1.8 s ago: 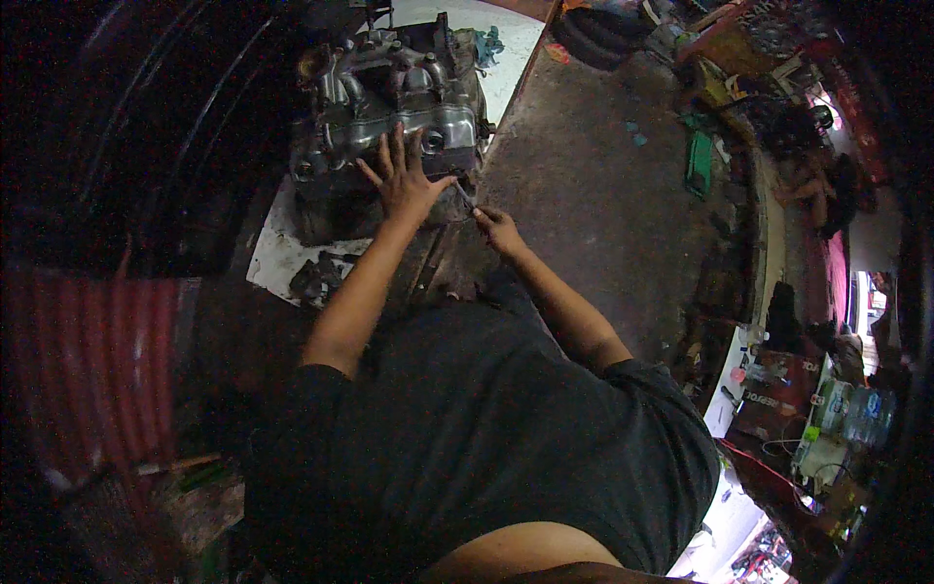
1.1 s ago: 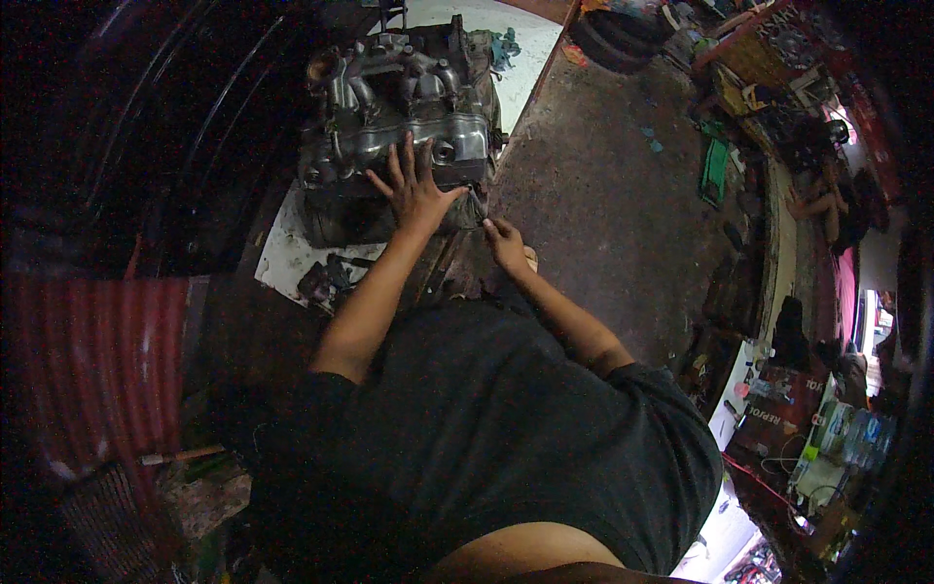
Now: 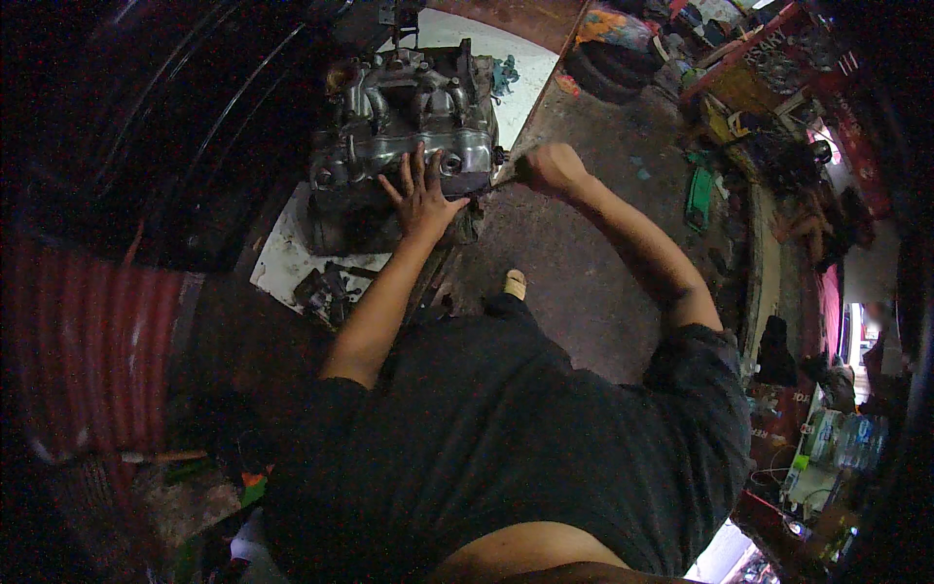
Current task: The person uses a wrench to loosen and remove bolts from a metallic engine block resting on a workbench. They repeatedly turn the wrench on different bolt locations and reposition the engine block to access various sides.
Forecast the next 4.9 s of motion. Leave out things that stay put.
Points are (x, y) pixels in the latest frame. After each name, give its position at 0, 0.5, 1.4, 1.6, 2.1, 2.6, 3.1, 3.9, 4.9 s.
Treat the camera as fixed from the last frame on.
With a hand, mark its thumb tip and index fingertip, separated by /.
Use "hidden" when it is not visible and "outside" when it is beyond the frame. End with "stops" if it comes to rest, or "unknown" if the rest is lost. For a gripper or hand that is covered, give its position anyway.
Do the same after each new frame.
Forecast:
metal wrench: (499, 184) (492, 182) (480, 228) (480, 226) (477, 228) (500, 209) (485, 181) (490, 224) (475, 225)
right hand: (520, 177)/(530, 172) (517, 178)/(523, 175) (488, 244)/(489, 240) (490, 242)/(492, 239) (481, 240)/(479, 241) (520, 218)/(527, 211) (501, 155)/(505, 149) (502, 239)/(500, 239) (475, 237)/(474, 237)

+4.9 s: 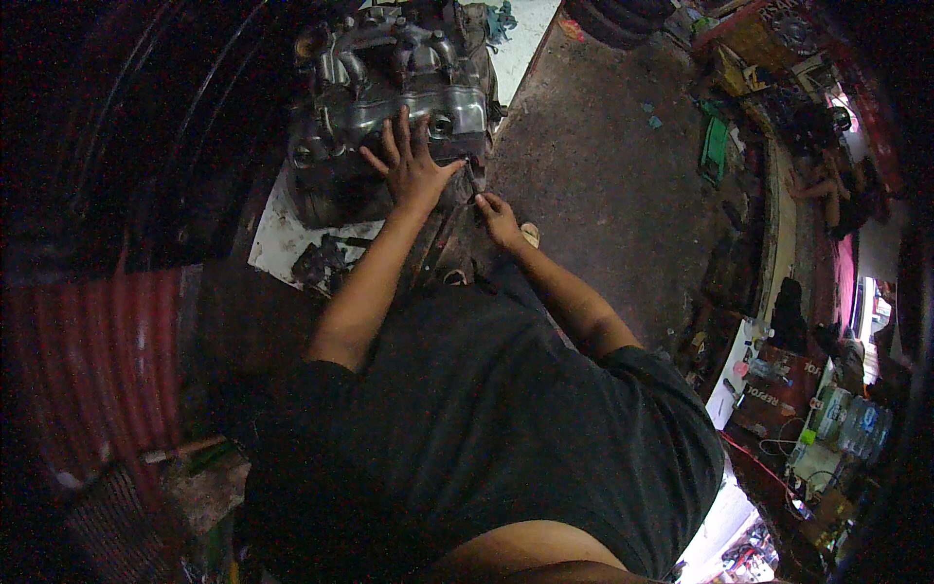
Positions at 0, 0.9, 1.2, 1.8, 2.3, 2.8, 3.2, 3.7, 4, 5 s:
metal wrench: (474, 184) (486, 145) (492, 150) (482, 186) (477, 184) (490, 175) (499, 144) (486, 147) (504, 166) (474, 185)
right hand: (475, 197)/(475, 196) (503, 127)/(506, 119) (530, 142)/(521, 134) (488, 203)/(488, 200) (482, 199)/(481, 201) (506, 185)/(514, 182) (526, 132)/(534, 126) (512, 132)/(511, 130) (530, 181)/(528, 171) (479, 198)/(477, 203)

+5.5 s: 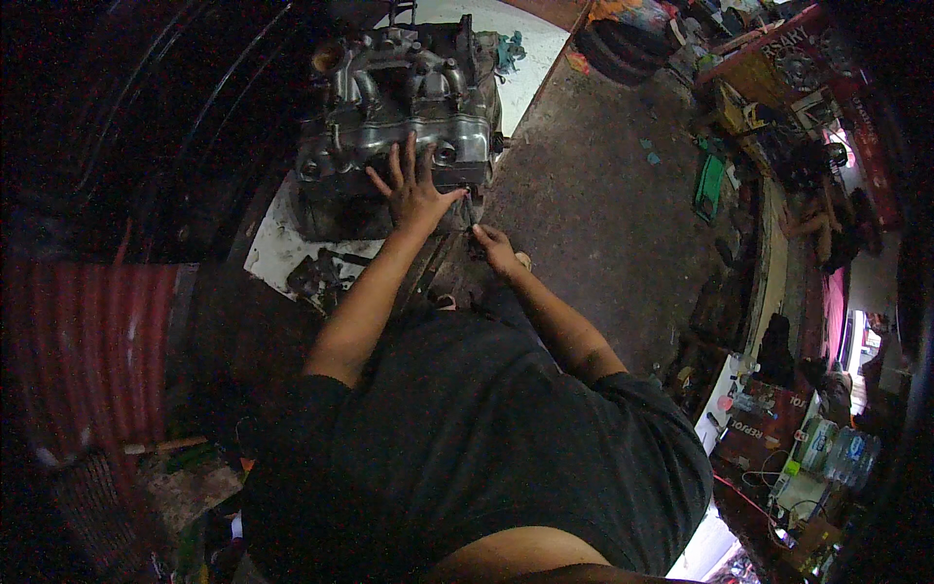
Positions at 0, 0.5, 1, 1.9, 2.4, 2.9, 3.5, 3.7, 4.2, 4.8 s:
metal wrench: (473, 215) (499, 186) (504, 202) (483, 210) (501, 193) (478, 173) (513, 192) (485, 211) stops
right hand: (474, 227)/(470, 230) (524, 185)/(537, 180) (520, 216)/(525, 210) (488, 223)/(488, 228) (527, 204)/(538, 201) (493, 149)/(492, 144) (524, 211)/(523, 209) (495, 225)/(493, 232) (483, 225)/(481, 227) (497, 216)/(501, 220)

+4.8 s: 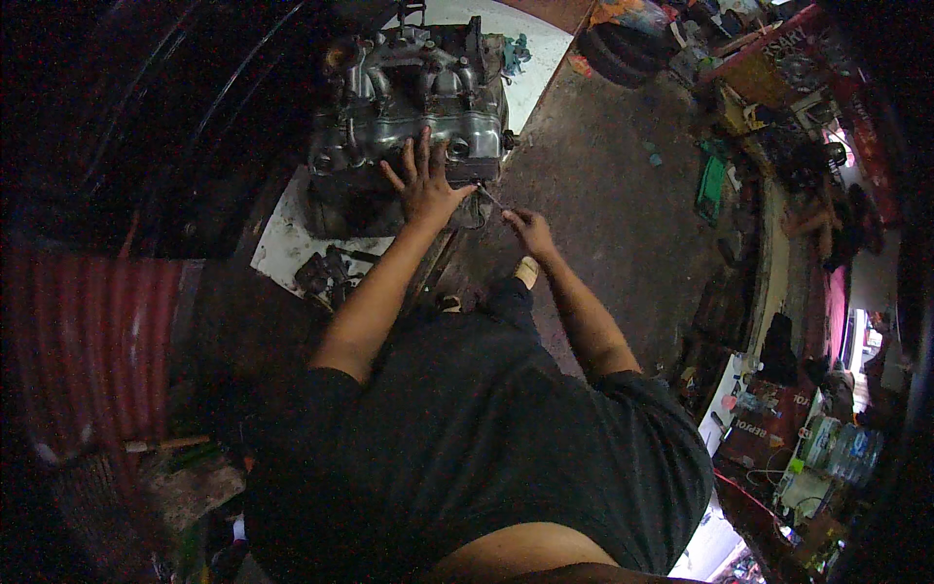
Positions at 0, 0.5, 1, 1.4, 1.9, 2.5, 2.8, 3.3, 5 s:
metal wrench: (495, 203) (505, 171) (509, 185) (501, 210) (488, 209) (479, 209) (474, 206) (486, 204) (485, 212)
right hand: (505, 214)/(508, 218) (537, 162)/(541, 156) (544, 182)/(546, 175) (513, 226)/(512, 219) (494, 224)/(492, 219) (489, 225)/(487, 223) (480, 227)/(476, 226) (496, 219)/(495, 217) (488, 225)/(486, 225)

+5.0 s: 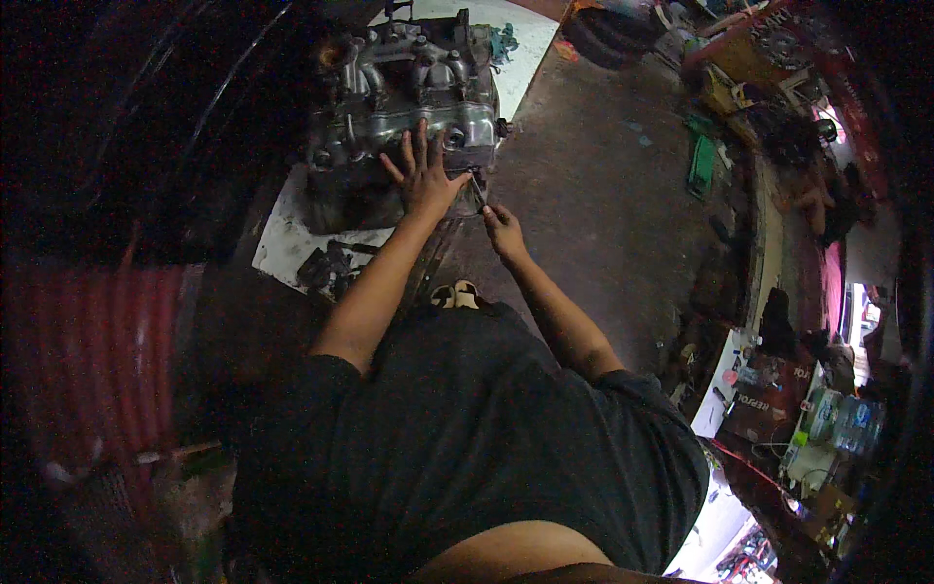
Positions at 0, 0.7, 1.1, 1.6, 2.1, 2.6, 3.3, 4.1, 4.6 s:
metal wrench: (480, 196) (483, 185) (494, 172) (487, 160) (488, 183) (479, 188) (484, 185) (488, 151) (501, 160)
right hand: (484, 208)/(482, 208) (492, 197)/(493, 193) (524, 176)/(522, 174) (506, 149)/(506, 149) (501, 197)/(498, 194) (483, 202)/(481, 201) (492, 196)/(494, 201) (507, 129)/(504, 122) (534, 159)/(533, 151)

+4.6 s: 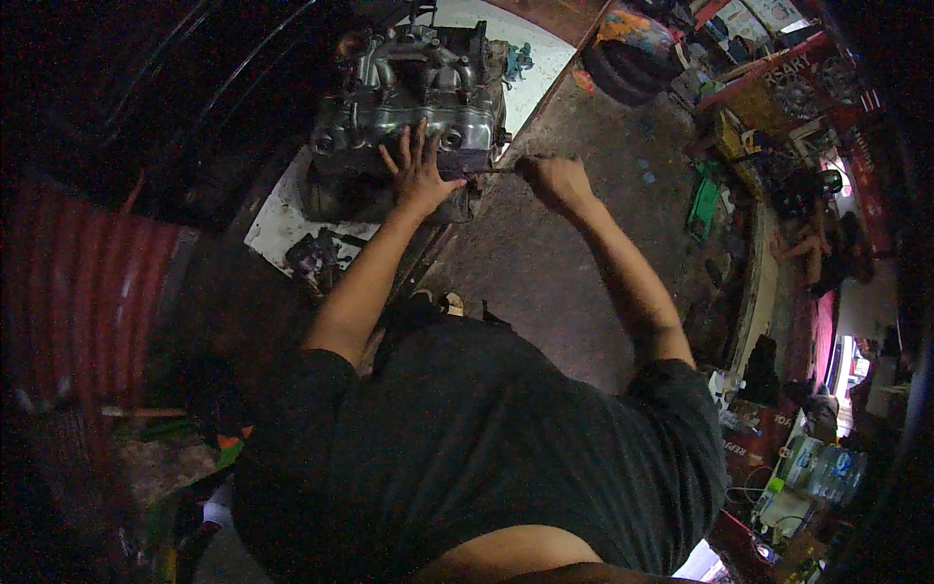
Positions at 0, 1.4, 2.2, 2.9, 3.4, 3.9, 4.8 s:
metal wrench: (496, 172) (480, 199) (487, 163) (499, 189) (476, 202) stops
right hand: (529, 174)/(529, 168) (485, 211)/(485, 216) (509, 144)/(514, 144) (516, 207)/(519, 198) (482, 217)/(478, 220) (473, 216)/(472, 217) (485, 211)/(489, 213)

